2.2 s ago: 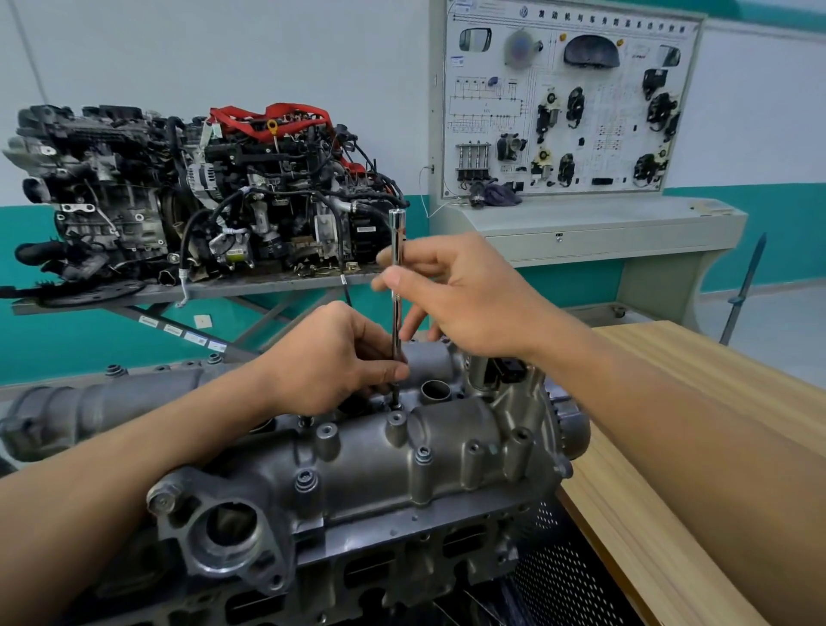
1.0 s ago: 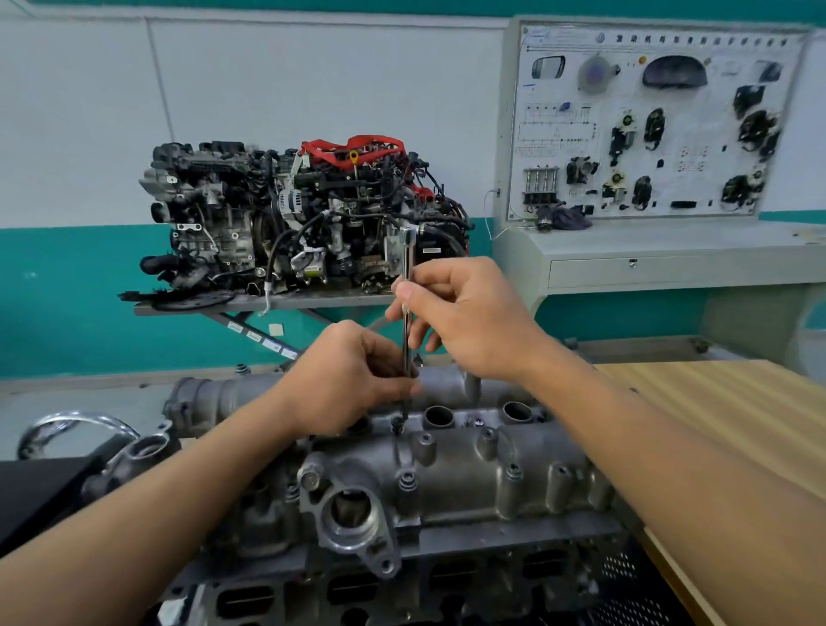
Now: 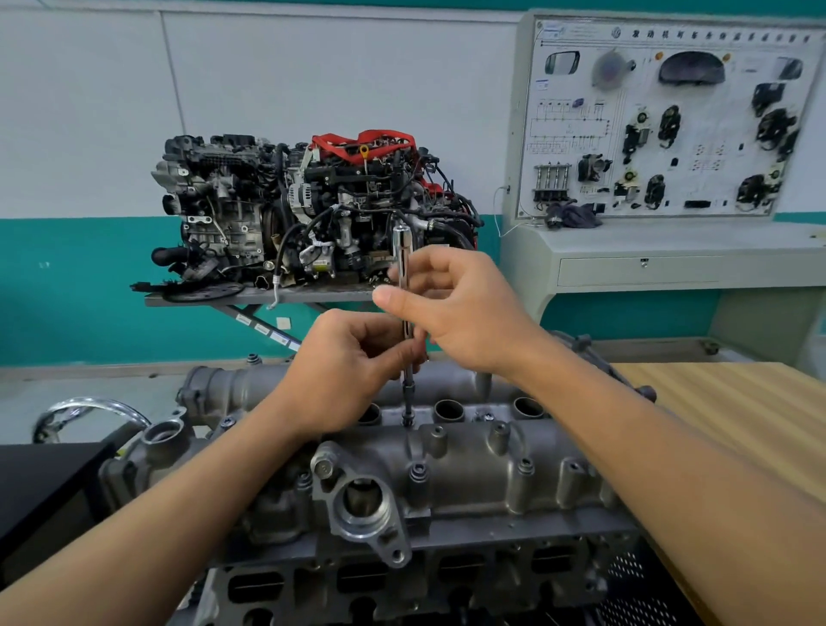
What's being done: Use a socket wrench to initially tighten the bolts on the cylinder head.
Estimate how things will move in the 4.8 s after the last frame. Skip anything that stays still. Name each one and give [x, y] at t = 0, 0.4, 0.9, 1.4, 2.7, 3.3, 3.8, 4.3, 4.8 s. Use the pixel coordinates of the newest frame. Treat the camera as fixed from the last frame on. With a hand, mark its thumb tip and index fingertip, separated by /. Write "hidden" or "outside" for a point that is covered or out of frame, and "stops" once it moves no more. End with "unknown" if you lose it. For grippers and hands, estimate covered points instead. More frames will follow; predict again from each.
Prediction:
slim chrome socket extension bar: [405, 314] [400, 314] [401, 315] [407, 317] [396, 306] [306, 304] [304, 315] [307, 314] [312, 316]
small chrome bit socket: [408, 401] [407, 401] [408, 401] [409, 403] [399, 392] [311, 397] [311, 408] stops
left hand: [423, 342]/[415, 355] [423, 330]/[418, 351] [417, 340]/[427, 353] [419, 362]/[430, 362] [414, 358]/[394, 378] [334, 358]/[306, 379] [333, 372]/[307, 387] [325, 345]/[319, 353] [318, 350]/[331, 359]
right hand: [379, 292]/[391, 289] [382, 294]/[409, 298] [391, 295]/[389, 296] [388, 298]/[410, 320] [374, 277]/[391, 311] [295, 278]/[298, 309] [290, 291]/[289, 321] [276, 301]/[311, 298] [290, 300]/[299, 298]

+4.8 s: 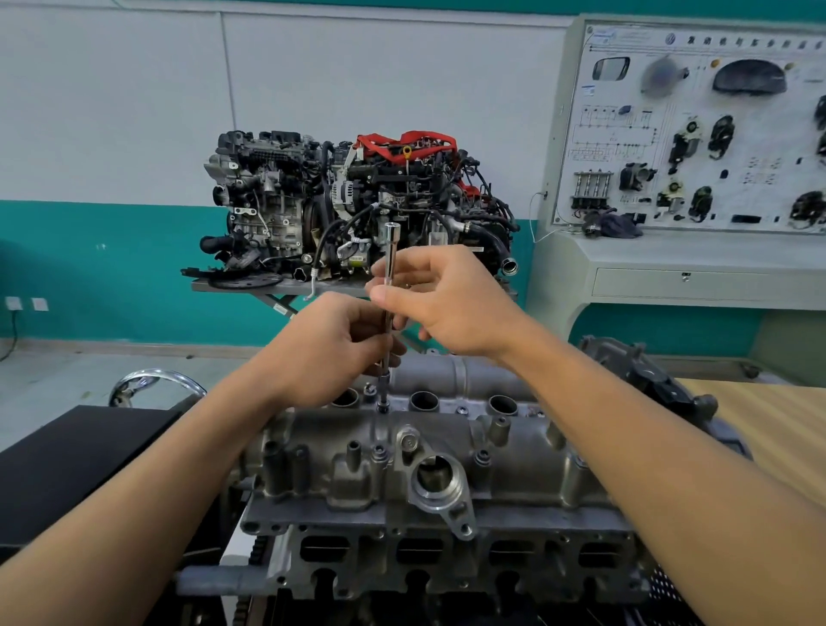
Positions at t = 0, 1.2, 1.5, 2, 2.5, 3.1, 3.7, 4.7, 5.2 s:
slim chrome socket extension bar: [387, 307] [380, 308] [396, 313] [385, 313] [383, 268] [301, 298] [288, 299] [288, 304] [308, 311]
small chrome bit socket: [383, 388] [383, 389] [387, 391] [385, 390] [369, 355] [303, 380] [295, 385] stops
left hand: [388, 339]/[401, 348] [390, 338]/[400, 344] [407, 340]/[396, 349] [395, 345]/[394, 360] [381, 336]/[388, 333] [316, 360]/[311, 363] [309, 355]/[290, 367] [313, 334]/[311, 344] [324, 338]/[314, 343]
right hand: [371, 291]/[378, 290] [372, 282]/[376, 278] [370, 279]/[413, 295] [374, 281]/[381, 306] [379, 230]/[376, 256] [292, 265]/[292, 294] [286, 272]/[271, 279] [277, 283]/[280, 288] [263, 281]/[324, 298]

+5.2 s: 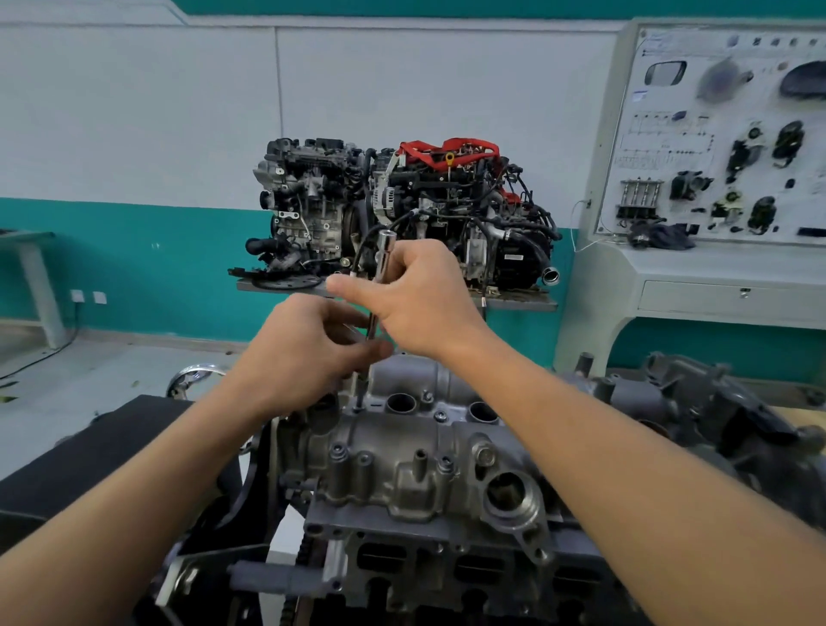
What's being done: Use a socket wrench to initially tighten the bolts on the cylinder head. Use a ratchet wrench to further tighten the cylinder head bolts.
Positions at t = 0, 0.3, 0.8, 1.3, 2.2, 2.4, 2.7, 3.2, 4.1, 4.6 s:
slim chrome socket extension bar: [373, 314] [369, 309] [358, 306] [751, 316] outside outside [713, 351] [455, 282] [386, 280] [361, 304]
ratchet wrench with red and black handle: hidden hidden hidden hidden outside outside outside [638, 306] [471, 187] [457, 225]
small chrome bit socket: [360, 390] [361, 389] [358, 392] [500, 482] outside outside hidden hidden [335, 394] [355, 385]
left hand: [386, 341]/[376, 346] [363, 352]/[386, 353] [366, 363]/[364, 377] outside/[774, 380] outside outside outside/[600, 362] [518, 205]/[375, 313] [463, 98]/[431, 229] [387, 202]/[360, 233]
right hand: [333, 282]/[391, 301] [361, 286]/[357, 294] [346, 277]/[359, 310] [745, 278]/[752, 321] outside outside outside [565, 174]/[617, 296] [443, 134]/[505, 224] [488, 190]/[500, 260]

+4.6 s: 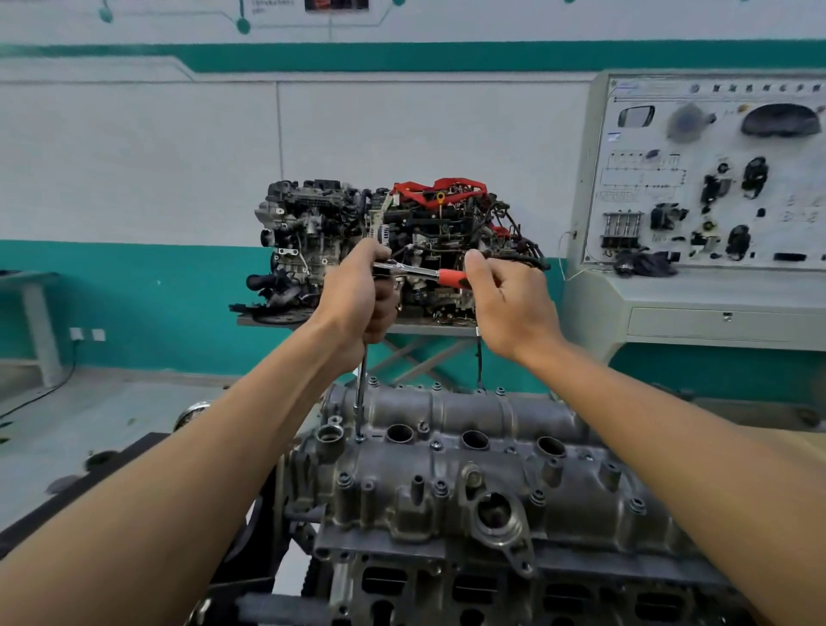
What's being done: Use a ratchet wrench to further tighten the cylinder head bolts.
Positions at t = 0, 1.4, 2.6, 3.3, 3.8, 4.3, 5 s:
slim chrome socket extension bar: [364, 346] [360, 346] [430, 334] [442, 344] [444, 349] [451, 352] [467, 345]
ratchet wrench with red and black handle: [445, 276] [426, 275] [504, 262] [513, 278] [518, 285] [518, 281] [542, 271]
small chrome bit socket: [359, 418] [360, 421] [432, 416] [440, 423] [441, 425] [445, 427] [463, 423]
left hand: [385, 257]/[362, 285] [363, 257]/[345, 288] [435, 243]/[421, 290] [445, 258]/[441, 311] [453, 261]/[447, 308] [462, 261]/[465, 297] [477, 248]/[472, 296]
right hand: [471, 247]/[483, 304] [472, 269]/[485, 293] [561, 254]/[547, 263] [571, 271]/[555, 280] [576, 278]/[573, 298] [559, 276]/[541, 285] [603, 257]/[595, 267]

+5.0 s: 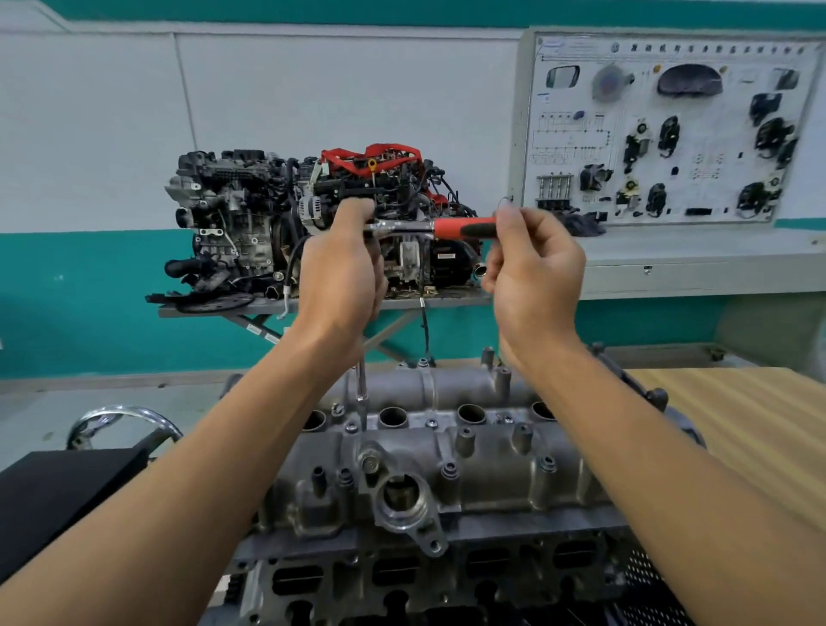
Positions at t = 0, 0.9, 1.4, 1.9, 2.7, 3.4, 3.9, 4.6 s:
slim chrome socket extension bar: [361, 318] [436, 324] [437, 328] [440, 329] [448, 329] [496, 303] [524, 322] [529, 327]
ratchet wrench with red and black handle: [439, 228] [511, 242] [512, 257] [503, 243] [543, 257] [592, 232] [616, 241] [614, 250]
small chrome bit socket: [361, 405] [436, 403] [436, 405] [438, 404] [439, 404] [487, 394] [521, 400] [518, 401]
left hand: [367, 207]/[357, 261] [441, 222]/[437, 280] [445, 224]/[441, 268] [465, 216]/[435, 263] [464, 230]/[453, 270] [509, 207]/[490, 251] [530, 225]/[515, 265] [545, 231]/[531, 270]
right hand: [503, 210]/[494, 221] [578, 228]/[566, 242] [582, 244]/[585, 261] [551, 238]/[527, 245] [612, 259]/[620, 278] [652, 221]/[634, 237] [685, 222]/[663, 243] [667, 234]/[641, 260]

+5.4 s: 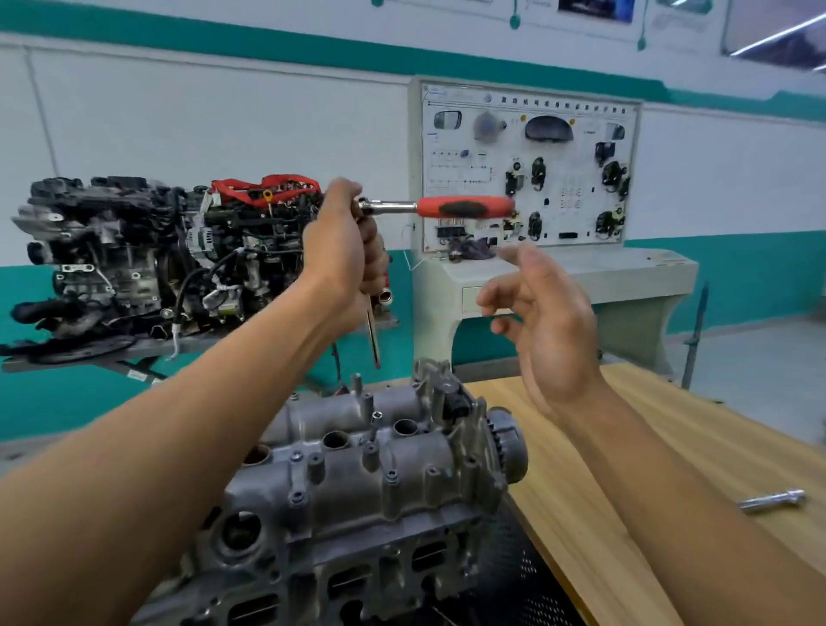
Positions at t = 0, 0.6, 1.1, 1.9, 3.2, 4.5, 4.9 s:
slim chrome socket extension bar: [366, 294] [637, 394] [355, 316] [463, 337] [685, 471] [386, 319] [339, 330]
ratchet wrench with red and black handle: [429, 207] [723, 284] [451, 249] [537, 256] [771, 411] [325, 208] [245, 220]
small chrome bit socket: [377, 421] [377, 421] [377, 421] [545, 368] [805, 591] hidden hidden
small chrome bit socket: hidden hidden hidden [746, 604] [746, 604] [500, 363] [454, 347]
left hand: [363, 197]/[353, 237] [625, 282]/[638, 326] [403, 195]/[389, 241] [479, 224]/[473, 264] [714, 370]/[715, 406] [293, 251]/[306, 279] [224, 282]/[248, 308]
right hand: [516, 248]/[487, 258] [652, 467]/[636, 492] [387, 401]/[378, 366] [547, 362]/[542, 378] [804, 612]/[792, 588] [485, 361]/[462, 368] [440, 340]/[421, 341]

